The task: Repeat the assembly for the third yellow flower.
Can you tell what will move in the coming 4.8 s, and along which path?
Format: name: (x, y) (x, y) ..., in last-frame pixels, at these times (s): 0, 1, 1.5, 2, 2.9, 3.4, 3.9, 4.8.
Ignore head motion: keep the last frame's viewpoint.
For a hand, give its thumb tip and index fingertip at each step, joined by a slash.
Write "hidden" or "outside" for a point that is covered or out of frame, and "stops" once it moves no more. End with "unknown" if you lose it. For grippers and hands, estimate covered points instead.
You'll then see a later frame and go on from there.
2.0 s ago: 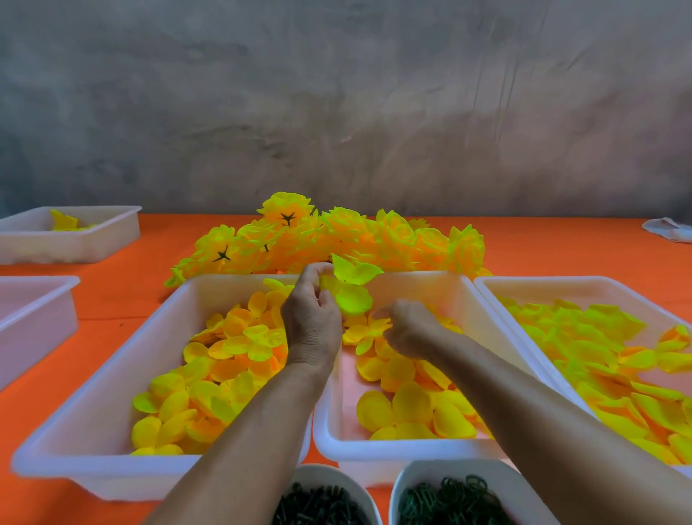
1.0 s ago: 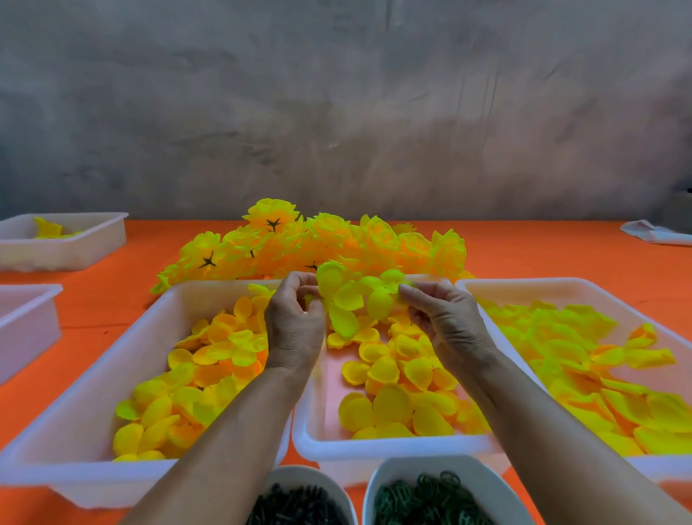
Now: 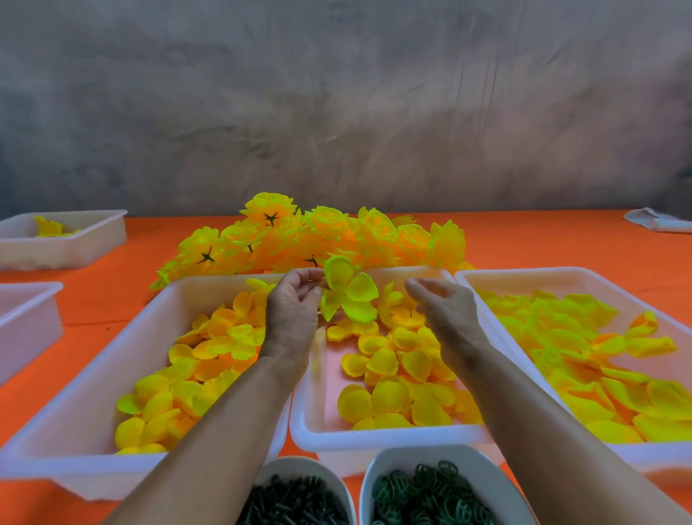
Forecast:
yellow rounded fabric petal piece: (347, 290) (374, 289) (370, 300) (358, 295) (343, 303) (342, 304) (343, 315) (346, 311)
yellow rounded fabric petal stack: (388, 409) (388, 409) (388, 409) (388, 409) (380, 385) (377, 358) (388, 345) (396, 341)
left hand: (318, 288)/(325, 272) (370, 282)/(354, 291) (350, 296)/(349, 307) (337, 283)/(346, 294) (332, 282)/(327, 284) (324, 288)/(337, 281) (328, 307)/(354, 298) (355, 293)/(351, 302)
right hand: (404, 278)/(405, 279) (388, 289)/(393, 295) (384, 291)/(397, 307) (395, 273)/(390, 309) (380, 374)/(373, 366) (380, 336)/(383, 336) (386, 309)/(408, 325) (412, 274)/(413, 317)

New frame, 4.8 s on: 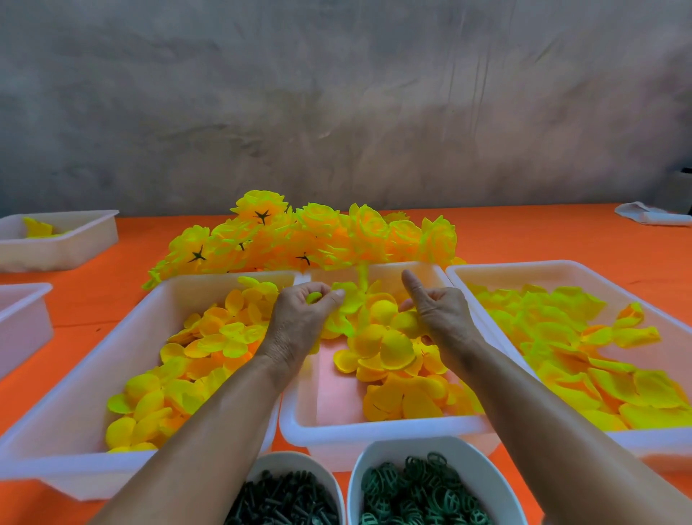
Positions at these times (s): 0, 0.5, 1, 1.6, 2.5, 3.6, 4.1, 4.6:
yellow rounded fabric petal piece: (336, 306) (308, 304) (327, 310) (336, 313) (356, 318) hidden hidden hidden
yellow rounded fabric petal stack: (386, 336) (387, 357) (363, 299) (400, 286) (380, 299) hidden hidden hidden
left hand: (345, 289)/(341, 297) (312, 270)/(310, 277) (338, 282)/(337, 287) (352, 298)/(347, 287) (348, 309)/(346, 295) (355, 314)/(358, 314) (359, 295)/(359, 292) (475, 300)/(482, 298)
right hand: (401, 269)/(402, 312) (372, 312)/(398, 325) (357, 321)/(352, 297) (401, 276)/(404, 282) (379, 302)/(378, 291) (368, 322)/(388, 329) (434, 319)/(433, 312) (561, 353)/(550, 338)

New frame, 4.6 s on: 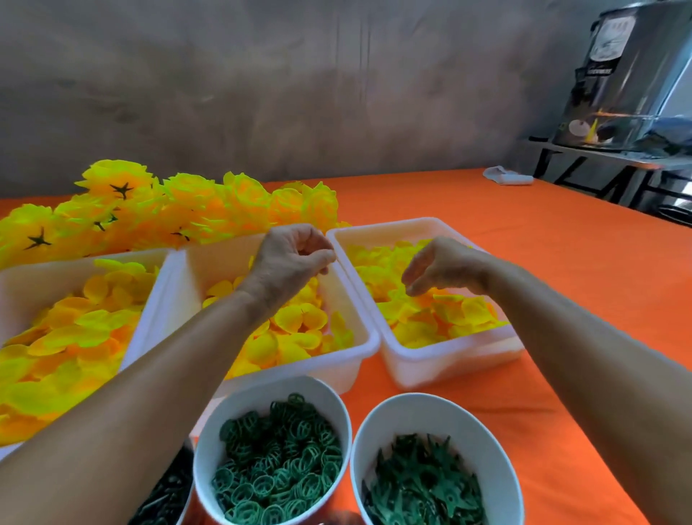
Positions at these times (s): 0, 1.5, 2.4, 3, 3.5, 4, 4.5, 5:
yellow pointed fabric petal stack: hidden hidden (424, 231) (342, 250) (347, 253) (350, 251) (354, 260) (353, 261)
left hand: (331, 256)/(333, 253) (341, 270)/(346, 274) (341, 267)/(344, 273) (340, 247)/(331, 247) (356, 251)/(340, 238) (344, 244)/(350, 248) (338, 248)/(336, 244) (334, 237)/(347, 244)
right hand: (407, 293)/(401, 282) (436, 292)/(431, 284) (448, 204)/(434, 207) (349, 246)/(354, 242) (348, 239)/(360, 247) (349, 233)/(352, 232) (363, 231)/(362, 240) (357, 225)/(338, 227)

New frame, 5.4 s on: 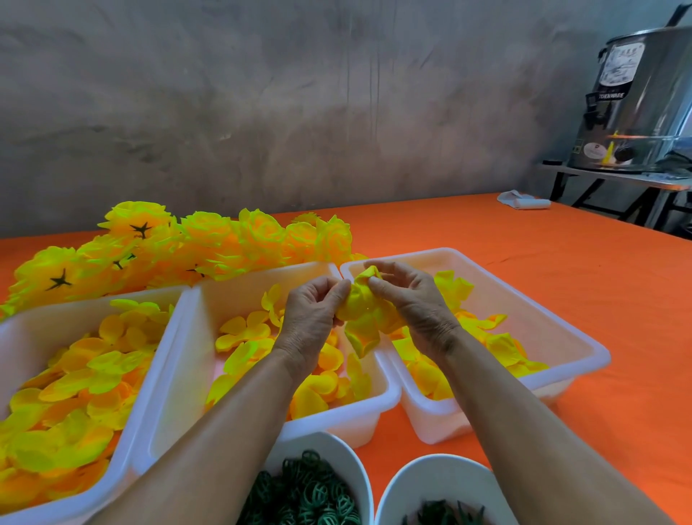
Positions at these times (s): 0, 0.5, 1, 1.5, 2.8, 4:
yellow pointed fabric petal stack: (368, 307) (379, 311) (361, 302) (366, 293) (360, 295) (380, 273)
left hand: (349, 281)/(354, 294) (358, 288)/(360, 306) (338, 275)/(345, 287) (338, 266)/(340, 272) (341, 282)/(345, 295) (338, 285)/(328, 274)
right hand: (366, 278)/(362, 266) (380, 266)/(374, 284) (364, 279)/(352, 281) (373, 277)/(375, 275) (361, 292)/(362, 282) (393, 268)/(390, 262)

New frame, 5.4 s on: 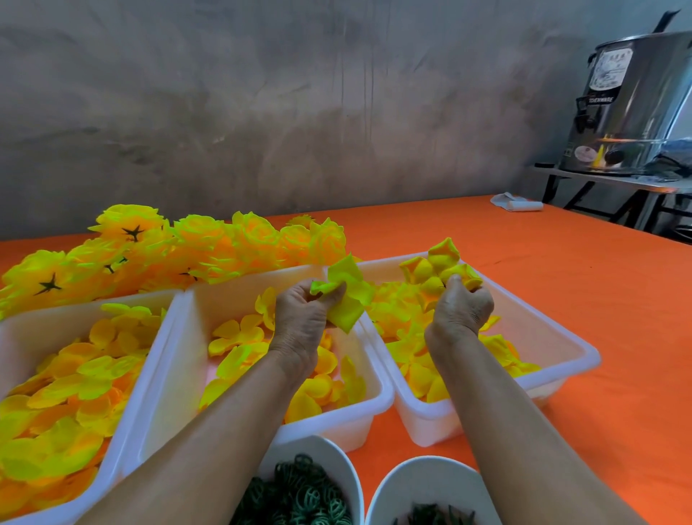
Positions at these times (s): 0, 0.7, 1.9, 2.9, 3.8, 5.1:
yellow pointed fabric petal stack: (440, 271) (448, 239) (443, 269) (417, 295) (414, 284) (414, 279)
yellow pointed fabric petal piece: (345, 291) (380, 285) hidden hidden hidden hidden
yellow pointed fabric petal piece: hidden hidden hidden hidden (368, 287) (379, 274)
left hand: (346, 284)/(343, 282) (375, 292)/(378, 263) (438, 287)/(412, 287) (396, 292)/(396, 295) (373, 283)/(385, 282) (391, 291)/(395, 288)
right hand: (452, 278)/(453, 284) (456, 244)/(462, 240) (446, 271)/(457, 270) (403, 283)/(420, 285) (414, 283)/(425, 272) (406, 286)/(415, 284)

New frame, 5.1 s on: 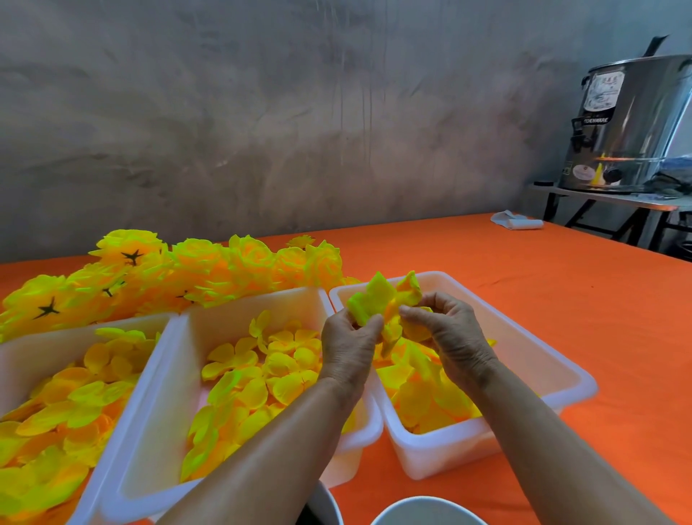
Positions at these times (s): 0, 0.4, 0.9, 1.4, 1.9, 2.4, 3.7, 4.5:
yellow pointed fabric petal stack: (405, 303) (412, 301) (428, 296) (412, 291) (456, 292) (443, 295) (439, 300) (420, 320)
yellow pointed fabric petal piece: (370, 299) (358, 297) (369, 301) (364, 315) (378, 315) (397, 326) (430, 387) (430, 387)
left hand: (383, 316)/(387, 312) (374, 313)/(382, 306) (375, 312)/(382, 305) (385, 319)/(375, 312) (385, 316)/(382, 313) (397, 315)/(396, 311) (436, 356)/(416, 308) (420, 336)/(409, 302)
right hand: (397, 311)/(407, 308) (416, 303)/(426, 303) (430, 297)/(439, 295) (413, 296)/(419, 291) (461, 294)/(474, 293) (454, 285)/(446, 290) (447, 292)/(457, 287) (409, 314)/(411, 306)

